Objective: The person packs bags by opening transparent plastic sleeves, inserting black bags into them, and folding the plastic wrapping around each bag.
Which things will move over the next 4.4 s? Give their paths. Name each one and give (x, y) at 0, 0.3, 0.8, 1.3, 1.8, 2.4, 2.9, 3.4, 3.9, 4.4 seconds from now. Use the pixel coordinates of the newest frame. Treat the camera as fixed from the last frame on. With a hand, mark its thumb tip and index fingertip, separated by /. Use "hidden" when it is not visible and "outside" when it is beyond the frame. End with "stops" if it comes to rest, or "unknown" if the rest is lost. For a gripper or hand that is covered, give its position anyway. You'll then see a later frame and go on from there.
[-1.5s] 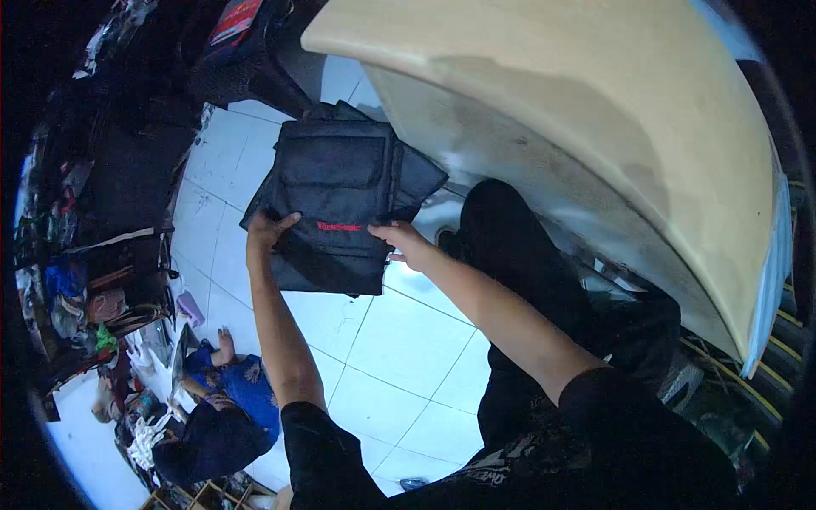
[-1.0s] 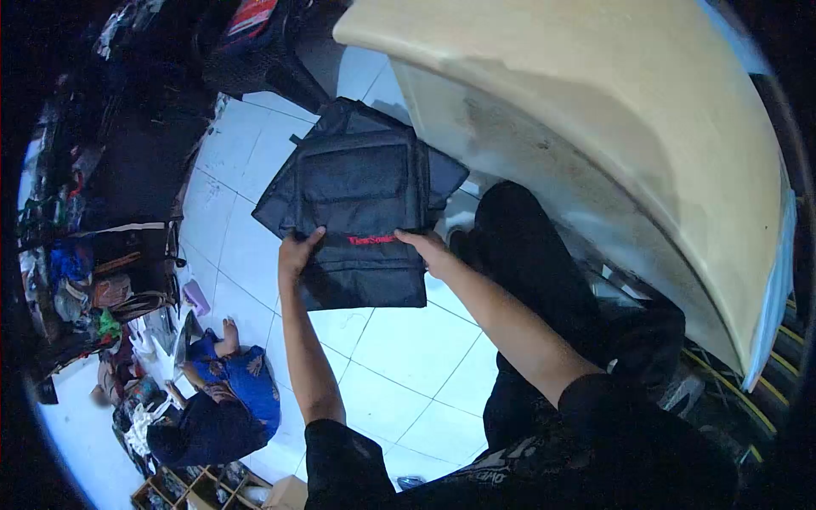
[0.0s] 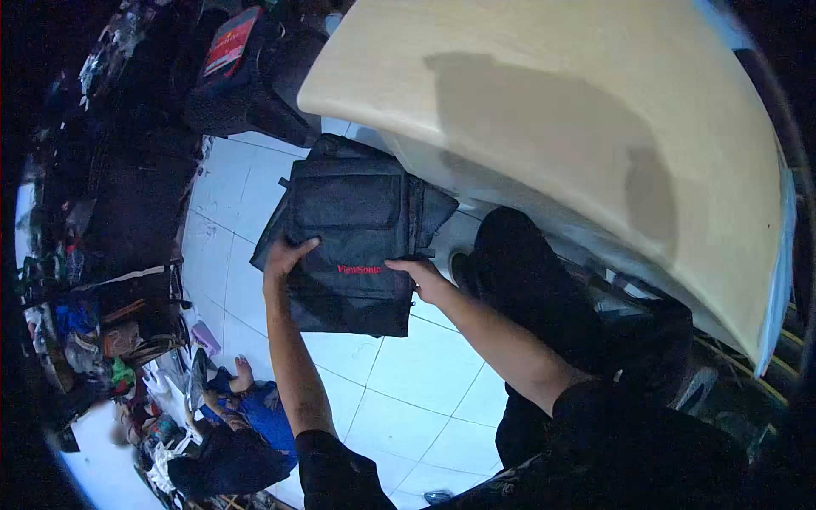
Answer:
black bag with red logo: (349, 245) (358, 264) (211, 325) outside outside outside stops
black bag with red logo: hidden hidden (385, 314) (385, 314) (385, 314) (336, 223) (336, 227) (335, 240) (279, 421) (427, 159)
left hand: (318, 243)/(292, 226) (315, 272)/(307, 261) (253, 370)/(251, 345) (705, 42)/(649, 18) (712, 58)/(715, 68) (304, 294)/(299, 301) (319, 285)/(307, 296) (327, 306)/(313, 296) (322, 466)/(285, 431) (219, 440)/(202, 346)
right hand: (384, 263)/(389, 253) (389, 274)/(402, 263) (327, 428)/(304, 321) unknown

